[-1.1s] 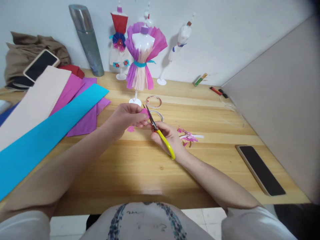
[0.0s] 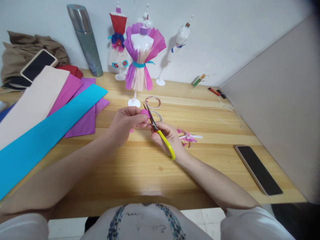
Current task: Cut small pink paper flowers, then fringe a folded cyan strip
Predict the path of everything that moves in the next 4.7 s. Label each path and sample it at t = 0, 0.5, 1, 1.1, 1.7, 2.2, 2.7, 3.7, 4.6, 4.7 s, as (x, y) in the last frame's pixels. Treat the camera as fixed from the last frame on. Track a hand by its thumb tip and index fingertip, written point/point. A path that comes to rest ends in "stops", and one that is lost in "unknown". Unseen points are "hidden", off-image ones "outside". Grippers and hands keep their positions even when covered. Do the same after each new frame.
scissors with yellow and red handles: (158, 130) (158, 129) (167, 123) (171, 122) (168, 128) (170, 126) (172, 123) (169, 124) (163, 129) (162, 130)
small pink paper flower: (145, 114) (146, 114) (148, 116) (150, 119) (154, 129) (155, 129) (156, 126) (156, 130) (148, 118) (147, 116)
left hand: (152, 116)/(146, 120) (154, 115)/(148, 119) (155, 118)/(151, 121) (157, 122)/(152, 124) (157, 134)/(150, 139) (159, 135)/(154, 134) (161, 130)/(158, 132) (157, 131)/(153, 134) (153, 120)/(147, 124) (152, 119)/(146, 123)
right hand: (144, 135)/(147, 134) (145, 134)/(149, 132) (158, 123)/(157, 119) (158, 124)/(160, 115) (152, 132)/(153, 117) (155, 128)/(157, 119) (156, 125)/(161, 114) (154, 126)/(158, 117) (160, 130)/(151, 129) (159, 132)/(149, 131)

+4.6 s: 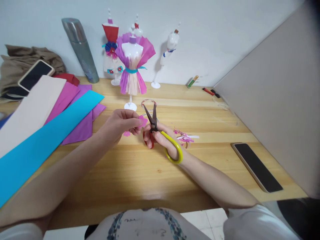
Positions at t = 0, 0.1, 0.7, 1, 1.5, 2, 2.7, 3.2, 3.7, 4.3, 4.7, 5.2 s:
scissors with yellow and red handles: (158, 131) (156, 132) (155, 137) (154, 138) (153, 138) (152, 138) (153, 137) (154, 135) stops
left hand: (147, 123)/(141, 127) (146, 122)/(141, 126) (143, 124)/(138, 127) (143, 125)/(138, 129) (143, 124)/(138, 128) (143, 124)/(139, 127) (142, 124)/(140, 127) (145, 122)/(141, 126) (147, 121)/(144, 125) (149, 115)/(141, 123) (147, 118)/(142, 125) (145, 117)/(142, 125)
right hand: (154, 133)/(146, 132) (153, 135)/(145, 134) (145, 141)/(142, 139) (144, 143)/(141, 138) (142, 143)/(142, 139) (141, 142)/(143, 140) (140, 141)/(144, 139) (143, 139)/(145, 138) (145, 136)/(145, 137) (143, 138)/(146, 139) (144, 138)/(146, 138) (147, 136)/(145, 138)

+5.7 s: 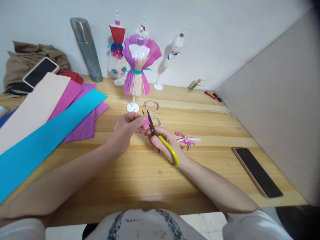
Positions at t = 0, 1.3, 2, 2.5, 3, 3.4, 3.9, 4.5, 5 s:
scissors with yellow and red handles: (158, 135) (159, 135) (159, 135) (159, 135) (160, 131) (146, 148) (150, 152) stops
small pink paper flower: (146, 123) (147, 123) (148, 123) (148, 123) (144, 118) (147, 117) (155, 128) (155, 130) (155, 133)
left hand: (151, 115)/(145, 124) (151, 123)/(147, 128) (150, 123)/(147, 128) (150, 123)/(147, 128) (147, 117)/(143, 121) (151, 116)/(145, 121) (160, 129)/(153, 132) (157, 133)/(152, 133) (157, 137)/(152, 137)
right hand: (149, 137)/(147, 138) (151, 137)/(149, 138) (152, 136)/(150, 139) (151, 135)/(150, 139) (152, 129)/(150, 135) (151, 156)/(141, 142) (151, 135)/(154, 130) (159, 128)/(158, 131) (159, 128)/(158, 132)

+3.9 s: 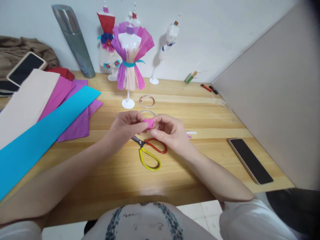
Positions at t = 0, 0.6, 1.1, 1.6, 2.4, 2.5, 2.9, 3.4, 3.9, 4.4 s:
left hand: (155, 124)/(148, 128) (152, 128)/(147, 129) (152, 132)/(147, 132) (152, 122)/(147, 129) (151, 126)/(150, 131) (150, 128)/(149, 133) (152, 128)/(150, 131) (154, 129)/(149, 131) (150, 132)/(147, 134) (151, 133)/(147, 134)
right hand: (145, 131)/(149, 126) (154, 123)/(153, 126) (154, 124)/(153, 127) (152, 123)/(157, 127) (155, 118)/(154, 124) (154, 119)/(154, 125) (150, 121)/(154, 125) (148, 122)/(152, 125) (149, 123)/(152, 127) (148, 124)/(153, 127)

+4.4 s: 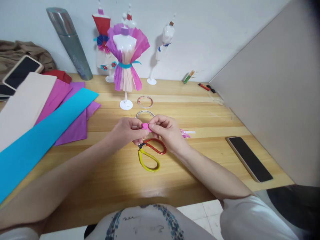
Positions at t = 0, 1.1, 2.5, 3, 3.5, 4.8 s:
small pink paper flower: (146, 127) (146, 129) (146, 127) (146, 127) (145, 126) (141, 122)
left hand: (149, 135)/(145, 136) (147, 133)/(144, 138) (145, 130)/(144, 134) (147, 133)/(145, 137) (148, 131)/(143, 133) (143, 125)/(138, 130)
right hand: (146, 125)/(151, 128) (146, 124)/(148, 129) (147, 123)/(149, 127) (147, 124)/(151, 128) (147, 126)/(147, 126) (152, 152)/(139, 138)

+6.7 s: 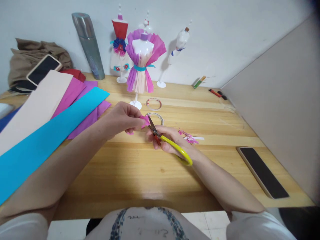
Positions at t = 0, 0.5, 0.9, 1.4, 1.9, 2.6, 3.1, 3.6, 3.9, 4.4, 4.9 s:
scissors with yellow and red handles: (161, 137) (160, 138) (159, 138) (159, 139) (158, 137) (160, 136) (160, 135) (160, 134) (161, 133) (163, 129) (156, 139)
right hand: (162, 145)/(149, 138) (158, 147)/(148, 139) (154, 148)/(150, 142) (154, 149)/(148, 141) (154, 147)/(148, 141) (153, 148)/(149, 139) (153, 147)/(150, 138) (153, 146)/(149, 137) (155, 144)/(150, 136) (158, 135)/(151, 133) (146, 144)/(149, 141)

